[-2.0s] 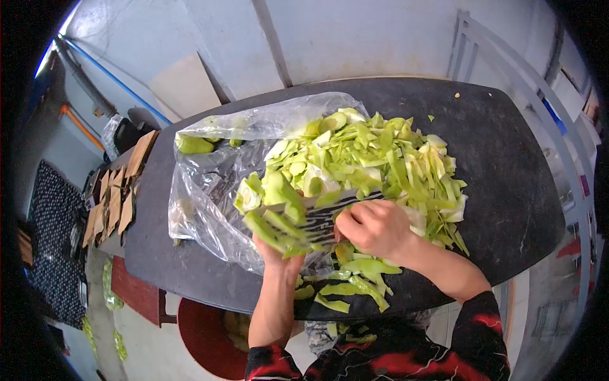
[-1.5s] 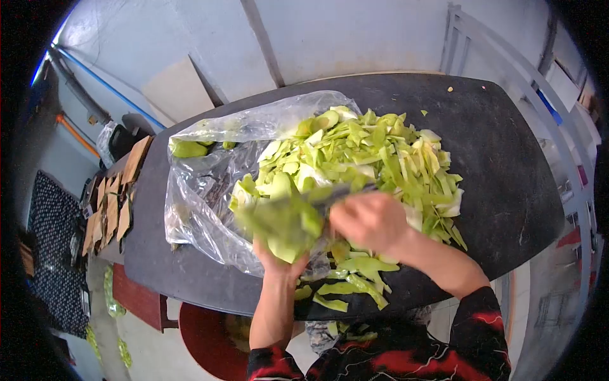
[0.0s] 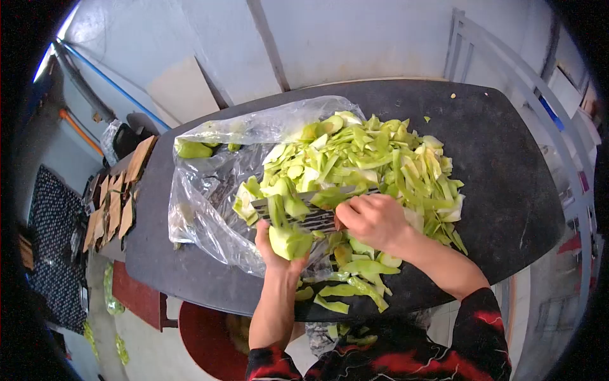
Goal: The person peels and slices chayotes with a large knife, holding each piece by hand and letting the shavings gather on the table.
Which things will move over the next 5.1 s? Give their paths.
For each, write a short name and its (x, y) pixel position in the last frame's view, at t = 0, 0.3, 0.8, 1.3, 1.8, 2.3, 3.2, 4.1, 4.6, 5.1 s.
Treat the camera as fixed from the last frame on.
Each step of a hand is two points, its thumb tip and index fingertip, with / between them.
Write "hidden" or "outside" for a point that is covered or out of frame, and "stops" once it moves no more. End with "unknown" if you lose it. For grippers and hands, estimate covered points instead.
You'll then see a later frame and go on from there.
large striped cleaver: (319, 210) (326, 191) (306, 244) (309, 228) (305, 220) (300, 254) (309, 224) (300, 250) (300, 254) (304, 237)
peeled green chayote: (288, 229) (288, 225) (283, 216) (281, 220) (286, 225) (279, 216) (285, 222) (278, 217) (278, 219) (273, 216)
left hand: (261, 215)/(285, 195) (260, 216)/(283, 192) (254, 211)/(292, 197) (252, 218)/(278, 193) (254, 227)/(285, 198) (254, 210)/(285, 188) (255, 227)/(285, 195) (252, 210)/(285, 198) stops
right hand: (342, 217)/(350, 217) (353, 196)/(356, 197) (337, 239)/(340, 237) (340, 227)/(347, 225) (342, 221)/(347, 220) (337, 246)/(341, 244) (343, 224)/(347, 223) (333, 244)/(337, 244) (334, 248)/(336, 248) (340, 228)/(343, 231)

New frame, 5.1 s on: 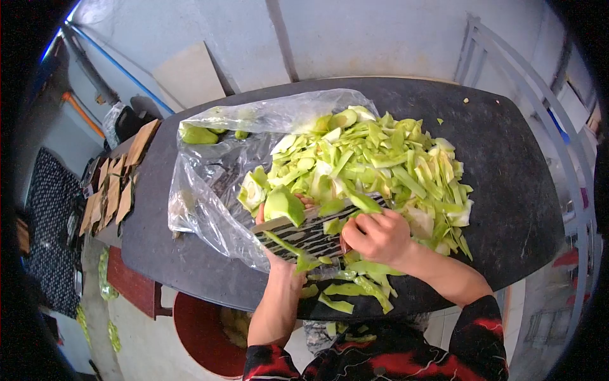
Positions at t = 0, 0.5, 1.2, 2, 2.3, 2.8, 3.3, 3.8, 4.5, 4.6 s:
large striped cleaver: (316, 234) (317, 237) (339, 178) (316, 244) (317, 239) (317, 248) (344, 179) (312, 254) stops
peeled green chayote: (284, 210) (290, 210) (310, 230) (293, 212) (291, 207) (298, 205) (303, 220) (296, 210) stops
left hand: (261, 205)/(291, 194) (261, 207)/(293, 188) (278, 214)/(318, 196) (265, 205)/(303, 196) (261, 211)/(295, 193) (270, 217)/(304, 199) (277, 212)/(307, 194) (265, 205)/(300, 190) (267, 208)/(297, 187) (270, 208)/(304, 192)
right hand: (354, 226)/(357, 229) (351, 240)/(362, 239) (373, 192)/(379, 194) (346, 239)/(353, 240) (352, 236)/(357, 236) (352, 242)/(363, 243) (376, 191)/(380, 191) (353, 240)/(356, 249) (353, 242)/(359, 240) (353, 246)/(359, 244)

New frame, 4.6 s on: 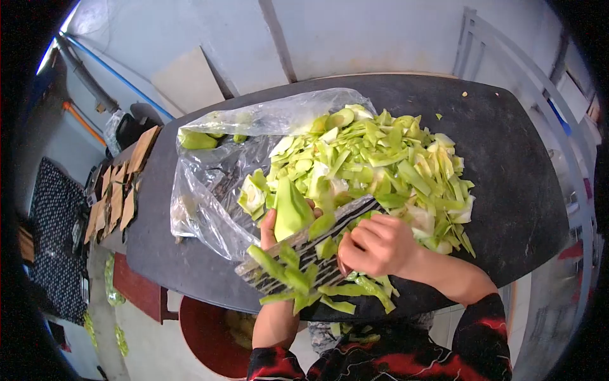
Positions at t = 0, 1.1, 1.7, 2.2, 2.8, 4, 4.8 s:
large striped cleaver: (310, 251) (336, 184) (328, 204) (336, 183) (357, 179) (330, 209) (339, 208)
peeled green chayote: (292, 211) (295, 222) (299, 236) (300, 224) (278, 199) (312, 196) (322, 209)
left hand: (266, 211)/(299, 194) (267, 206)/(289, 191) (266, 213)/(292, 196) (274, 203)/(301, 196) (249, 190)/(269, 179) (285, 178)/(302, 169) (292, 183)/(303, 178)
right hand: (351, 247)/(356, 245) (369, 191)/(374, 193) (360, 209)/(367, 210) (373, 196)/(380, 194) (376, 213)/(388, 208) (337, 240)/(351, 229) (340, 244)/(355, 235)

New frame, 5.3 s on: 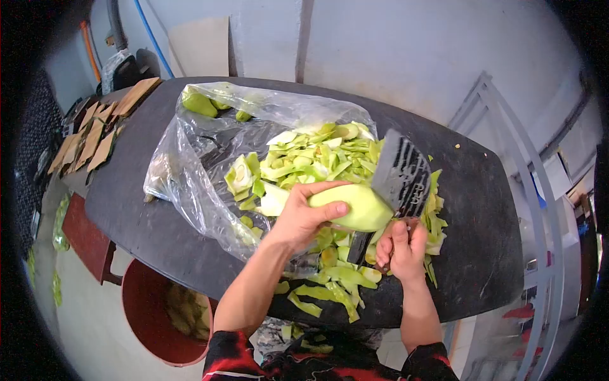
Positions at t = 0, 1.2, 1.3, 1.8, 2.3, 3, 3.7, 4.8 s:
large striped cleaver: (398, 186) (392, 191) (393, 190) (395, 189) (373, 195) (367, 199) (358, 199) (334, 123)
peeled green chayote: (352, 208) (363, 211) (362, 208) (364, 206) (352, 218) (352, 225) (347, 222) (240, 137)
left hand: (346, 206)/(351, 186) (360, 221)/(357, 189) (360, 219)/(357, 189) (352, 210)/(360, 188) (347, 205)/(359, 192) (351, 211)/(361, 200) (345, 201)/(356, 200) (214, 126)/(222, 125)
right hand: (400, 220)/(392, 244) (392, 228)/(387, 254) (390, 230)/(382, 256) (389, 231)/(376, 254) (379, 228)/(378, 253) (374, 231)/(376, 249) (368, 227)/(363, 241) (342, 124)/(340, 138)

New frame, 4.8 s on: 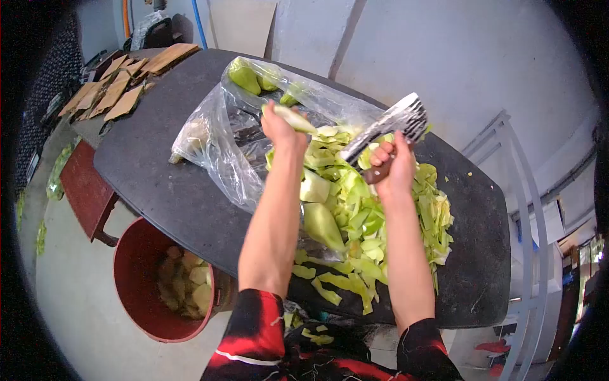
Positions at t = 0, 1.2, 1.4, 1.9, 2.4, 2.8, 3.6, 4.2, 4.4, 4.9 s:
large striped cleaver: (392, 129) (401, 203) (398, 203) (402, 203) (404, 202) (401, 204) (407, 203) (409, 204) (407, 203) (412, 205)
peeled green chayote: (292, 119) (364, 156) (366, 160) (374, 169) (373, 170) (377, 180) (377, 173) (387, 188) (389, 189) (392, 197)
left hand: (270, 102)/(275, 104) (350, 133)/(377, 138) (352, 136)/(379, 144) (362, 142)/(387, 152) (361, 144)/(383, 153) (367, 151)/(391, 160) (364, 145)/(388, 156) (377, 161)/(392, 170) (379, 164)/(393, 174) (380, 164)/(399, 176)
right hand: (398, 131)/(394, 143) (424, 217)/(406, 226) (420, 218)/(406, 228) (420, 220)/(410, 230) (422, 221)/(412, 230) (419, 222)/(409, 236) (422, 221)/(413, 234) (421, 218)/(412, 242) (418, 219)/(408, 240) (428, 219)/(417, 234)

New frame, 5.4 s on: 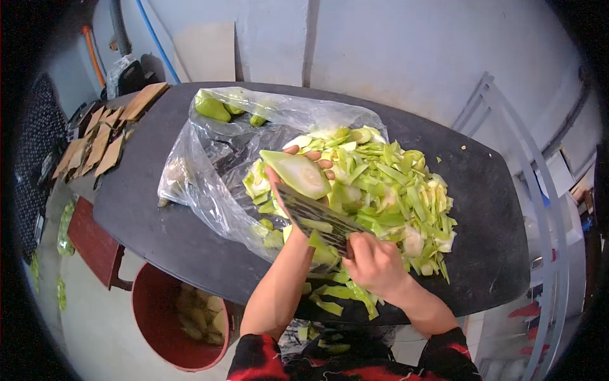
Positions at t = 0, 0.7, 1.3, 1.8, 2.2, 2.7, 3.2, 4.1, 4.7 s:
large striped cleaver: (319, 221) (318, 217) (320, 207) (320, 202) (325, 200) (376, 180) (414, 188) (434, 190) (434, 194)
peeled green chayote: (297, 173) (302, 176) (315, 176) (316, 173) (321, 173) (327, 172) (194, 215) hidden hidden
peeled chayote half: (333, 239) (333, 239) (333, 239) (333, 239) (333, 239) (333, 239) (333, 239) (333, 239) (352, 257)
left hand: (263, 169)/(294, 148) (265, 173)/(299, 153) (297, 176)/(312, 153) (310, 174)/(319, 151) (295, 171)/(321, 152) (312, 162)/(325, 149) (197, 219)/(187, 203) (250, 265)/(248, 244) (313, 267)/(324, 239)
right hand: (347, 253)/(355, 242) (348, 253)/(352, 236) (345, 245)/(352, 229) (344, 243)/(351, 228) (344, 243)/(355, 233) (387, 208)/(395, 210) (422, 211)/(426, 218) (442, 221)/(443, 224) (442, 223)/(451, 223)

